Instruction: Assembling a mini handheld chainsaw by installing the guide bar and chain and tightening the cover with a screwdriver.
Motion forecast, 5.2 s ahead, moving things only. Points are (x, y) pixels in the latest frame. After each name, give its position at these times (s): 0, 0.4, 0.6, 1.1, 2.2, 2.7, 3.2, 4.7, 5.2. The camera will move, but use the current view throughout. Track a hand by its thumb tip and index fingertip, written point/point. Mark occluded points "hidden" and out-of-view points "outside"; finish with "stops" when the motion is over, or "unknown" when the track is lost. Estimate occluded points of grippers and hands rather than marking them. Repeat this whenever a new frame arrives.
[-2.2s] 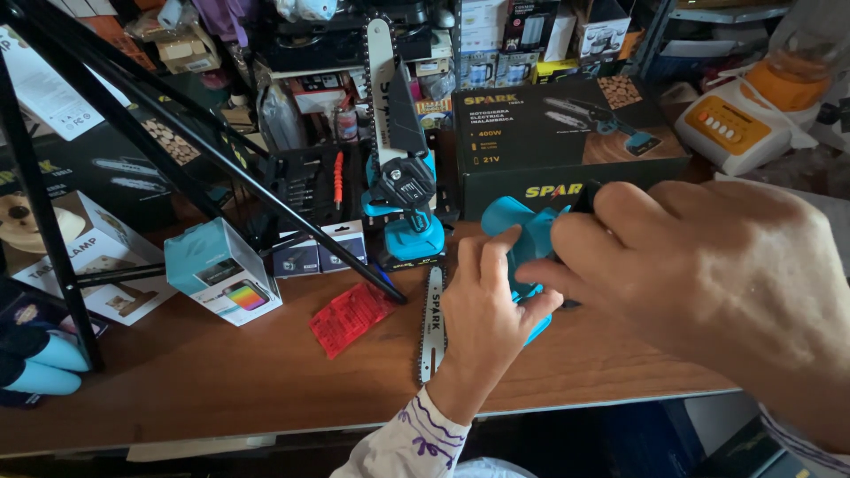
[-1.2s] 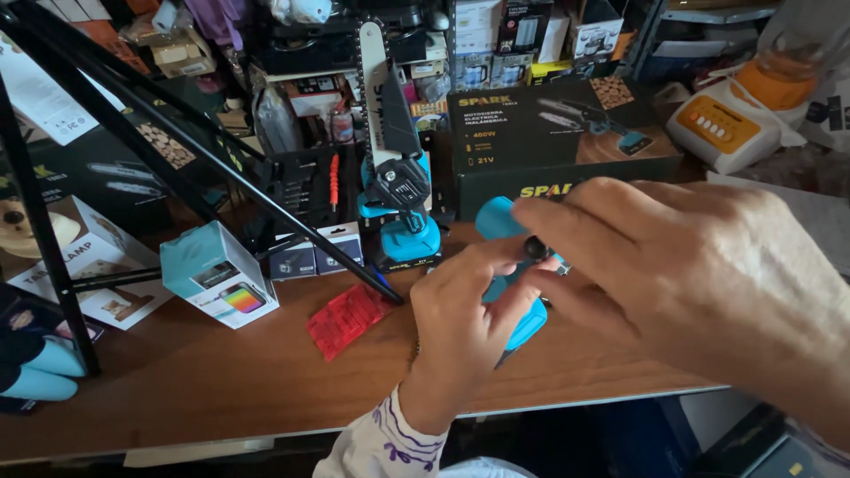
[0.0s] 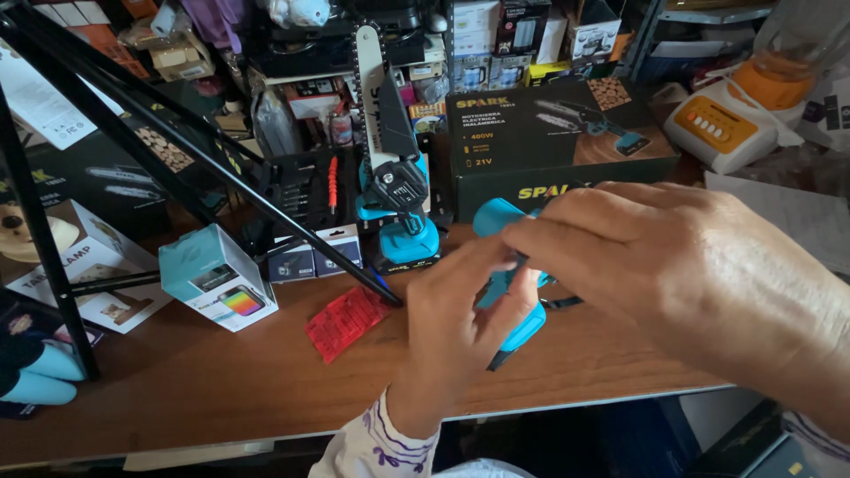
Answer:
black-handled screwdriver: (518, 256) (526, 255) hidden hidden (536, 249) (528, 251) (531, 257) (541, 254) (554, 249)
left hand: (528, 271)/(523, 251) (535, 274)/(514, 269) (530, 274)/(528, 255) (529, 270)/(524, 249) (533, 272)/(525, 237) (530, 267)/(534, 241) (540, 266)/(517, 259) (546, 266)/(537, 242) (542, 273)/(541, 245)
right hand: (579, 247)/(525, 238) (536, 283)/(512, 223) (593, 259)/(524, 250) (571, 258)/(526, 246) (539, 274)/(579, 252) (551, 262)/(557, 248) (528, 280)/(565, 263) (548, 277)/(553, 252) (538, 270)/(594, 254)

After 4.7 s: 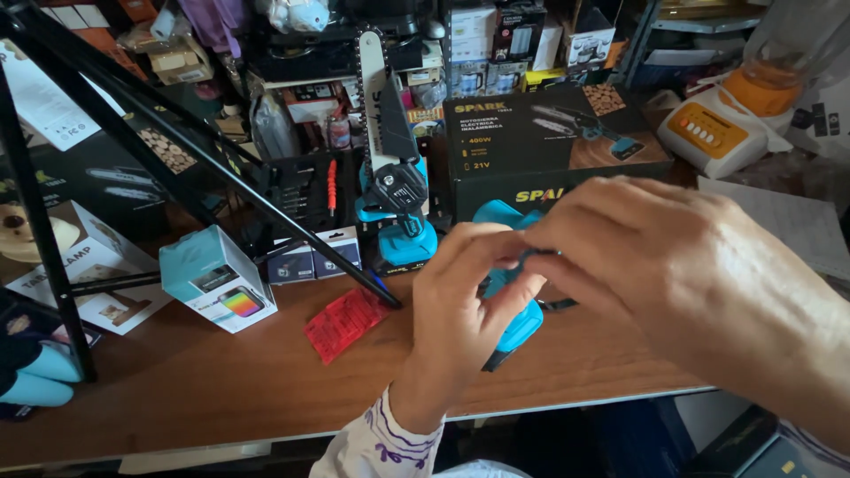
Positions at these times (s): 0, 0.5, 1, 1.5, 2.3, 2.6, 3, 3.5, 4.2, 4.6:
black-handled screwdriver: (534, 255) (546, 250) (547, 244) (548, 247) (550, 252) (540, 261) (551, 261) (544, 265) (467, 284) (473, 287)
left hand: (538, 267)/(530, 244) (535, 274)/(534, 247) (546, 272)/(535, 240) (545, 267)/(537, 253) (551, 274)/(539, 248) (547, 278)/(537, 247) (550, 278)/(541, 252) (554, 279)/(543, 260) (516, 283)/(485, 265) (518, 285)/(495, 264)
right hand: (540, 277)/(545, 253) (530, 271)/(584, 254) (522, 291)/(546, 221) (561, 268)/(533, 258) (528, 293)/(562, 234) (549, 291)/(528, 255) (541, 284)/(573, 279) (542, 312)/(513, 234) (534, 281)/(536, 284) (541, 275)/(546, 280)

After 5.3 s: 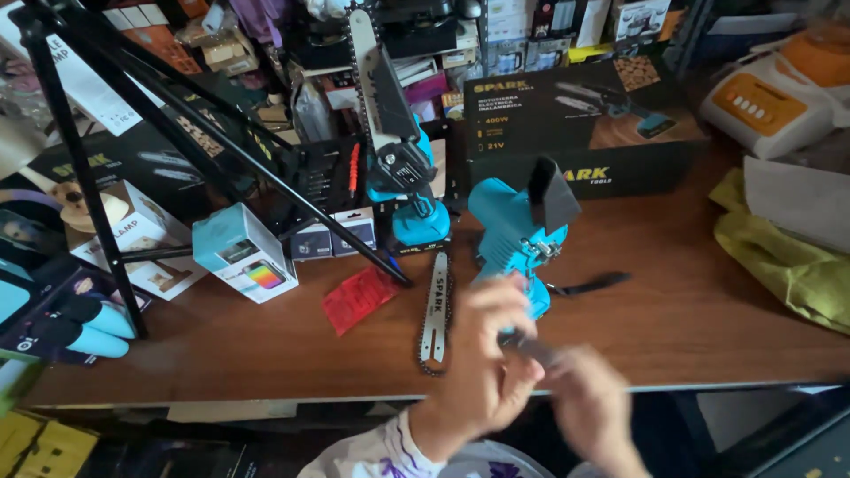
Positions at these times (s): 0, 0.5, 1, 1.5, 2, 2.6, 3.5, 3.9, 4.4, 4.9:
teal mini chainsaw body: (518, 247) (518, 251) (510, 241) (460, 260) stops
black-handled screwdriver: (531, 349) (642, 265) (614, 278) (595, 297) stops
SPARK guide bar with chain: (436, 311) (436, 311) (436, 311) (436, 311) (427, 318) (431, 307) (408, 306) (389, 315) (412, 325) (420, 326)
left hand: (529, 371)/(531, 324) (492, 269)/(488, 242) (493, 250)/(491, 217) (411, 302)/(411, 294) (440, 316)/(419, 303) (440, 316)/(416, 288) (409, 308)/(407, 288) (398, 323)/(392, 304) (418, 337)/(411, 311) (420, 341)/(409, 316)
right hand: (562, 373)/(549, 378) (658, 299)/(663, 295) (644, 307)/(645, 307) (644, 317)/(657, 312) (637, 320)/(639, 311) (638, 320)/(641, 311) (640, 333)/(636, 328) (494, 349)/(494, 311) (451, 343)/(458, 305) (458, 345)/(465, 317)

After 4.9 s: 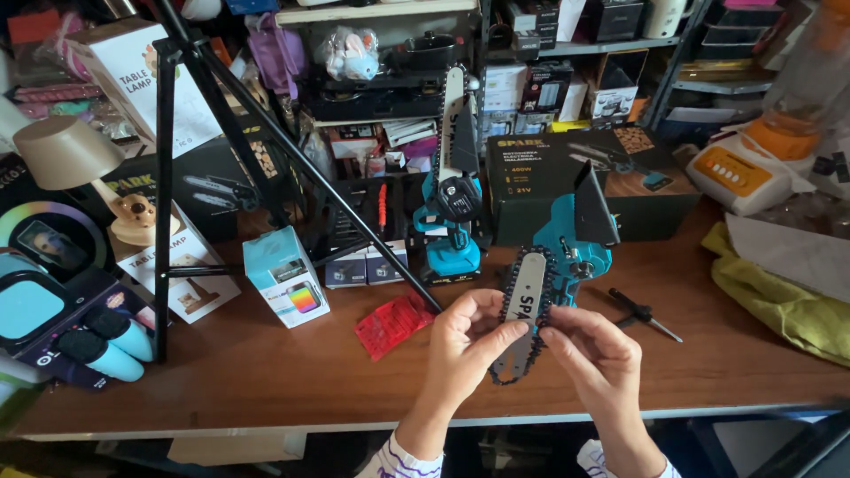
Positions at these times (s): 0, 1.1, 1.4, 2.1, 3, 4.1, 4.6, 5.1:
SPARK guide bar with chain: (523, 315) (531, 322) (531, 322) (521, 311) (513, 300) (506, 298) stops
left hand: (524, 328)/(511, 307) (534, 334)/(520, 295) (535, 335)/(520, 297) (528, 324)/(513, 294) (519, 316)/(501, 285) (512, 311)/(493, 284) stops
right hand: (546, 339)/(552, 313) (556, 342)/(563, 299) (554, 346)/(560, 302) (541, 359)/(550, 333) (540, 364)/(543, 345) (534, 363)/(533, 341) (532, 371)/(534, 349) (521, 372)/(527, 346)

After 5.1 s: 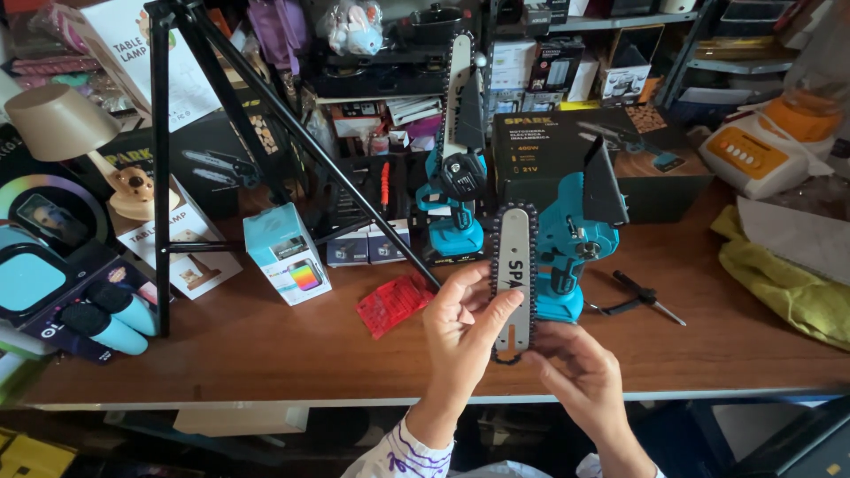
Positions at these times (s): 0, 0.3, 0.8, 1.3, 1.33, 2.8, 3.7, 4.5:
SPARK guide bar with chain: (514, 283) (527, 290) (567, 288) (577, 281) (575, 282) (563, 197) (552, 189) (557, 191)
left hand: (519, 298)/(498, 269) (530, 304)/(516, 275) (533, 313)/(541, 296) (536, 329)/(540, 315) (536, 330)/(539, 316) (567, 229)/(561, 220) (556, 222)/(552, 211) (561, 220)/(556, 209)
right hand: (527, 358)/(533, 332) (537, 359)/(541, 324) (549, 350)/(546, 340) (562, 342)/(563, 332) (561, 344)/(562, 332) (608, 268)/(618, 259) (606, 263)/(618, 253) (604, 261)/(621, 252)

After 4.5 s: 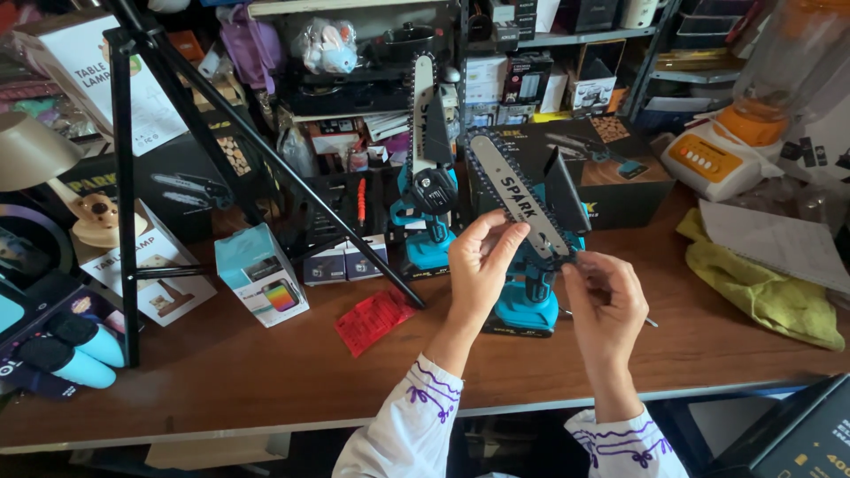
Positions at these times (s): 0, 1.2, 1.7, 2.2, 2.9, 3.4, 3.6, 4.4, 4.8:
left hand: (523, 228)/(517, 217) (524, 224)/(520, 213) (523, 217)/(519, 207) (527, 216)/(522, 208) (522, 217)/(518, 206) (527, 222)/(518, 208) (538, 227)/(524, 209) (542, 241)/(535, 218) (539, 241)/(535, 217)
right hand: (566, 266)/(581, 256) (585, 206)/(590, 181) (602, 205)/(602, 181) (555, 234)/(597, 173) (538, 259)/(579, 190) (545, 255)/(580, 203) (546, 256)/(579, 205) (545, 260)/(577, 212) (545, 262)/(579, 215)

